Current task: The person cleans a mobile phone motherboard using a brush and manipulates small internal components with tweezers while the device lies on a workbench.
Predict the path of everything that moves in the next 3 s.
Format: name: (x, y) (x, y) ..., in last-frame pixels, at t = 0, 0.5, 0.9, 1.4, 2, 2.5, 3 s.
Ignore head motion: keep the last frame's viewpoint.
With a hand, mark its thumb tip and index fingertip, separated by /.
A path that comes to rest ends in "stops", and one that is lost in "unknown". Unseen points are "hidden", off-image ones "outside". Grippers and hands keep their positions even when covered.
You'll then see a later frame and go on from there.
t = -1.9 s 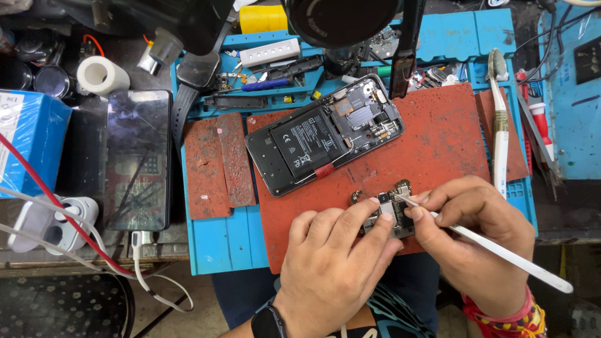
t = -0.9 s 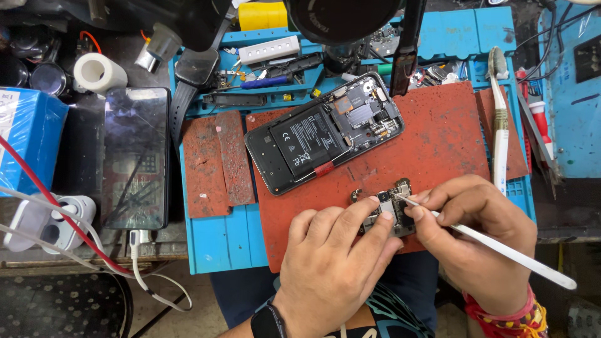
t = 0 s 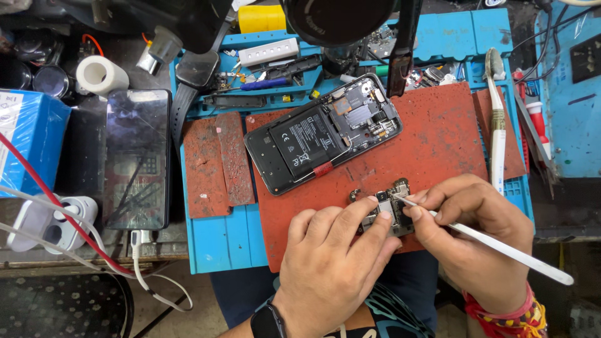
metal tweezers: (485, 239) (471, 237) (475, 241) (524, 285) (505, 233) (491, 194) (491, 194)
left hand: (395, 249)/(385, 217) (396, 250)/(387, 217) (398, 253)/(390, 222) (396, 251)/(391, 218) (372, 252)/(394, 219) (393, 256)/(387, 214) (405, 261)/(385, 208)
right hand: (419, 213)/(439, 218) (415, 218)/(432, 221) (416, 218)/(432, 221) (450, 249)/(466, 239) (446, 281)/(452, 237) (581, 210)/outside (547, 211)/(582, 169)

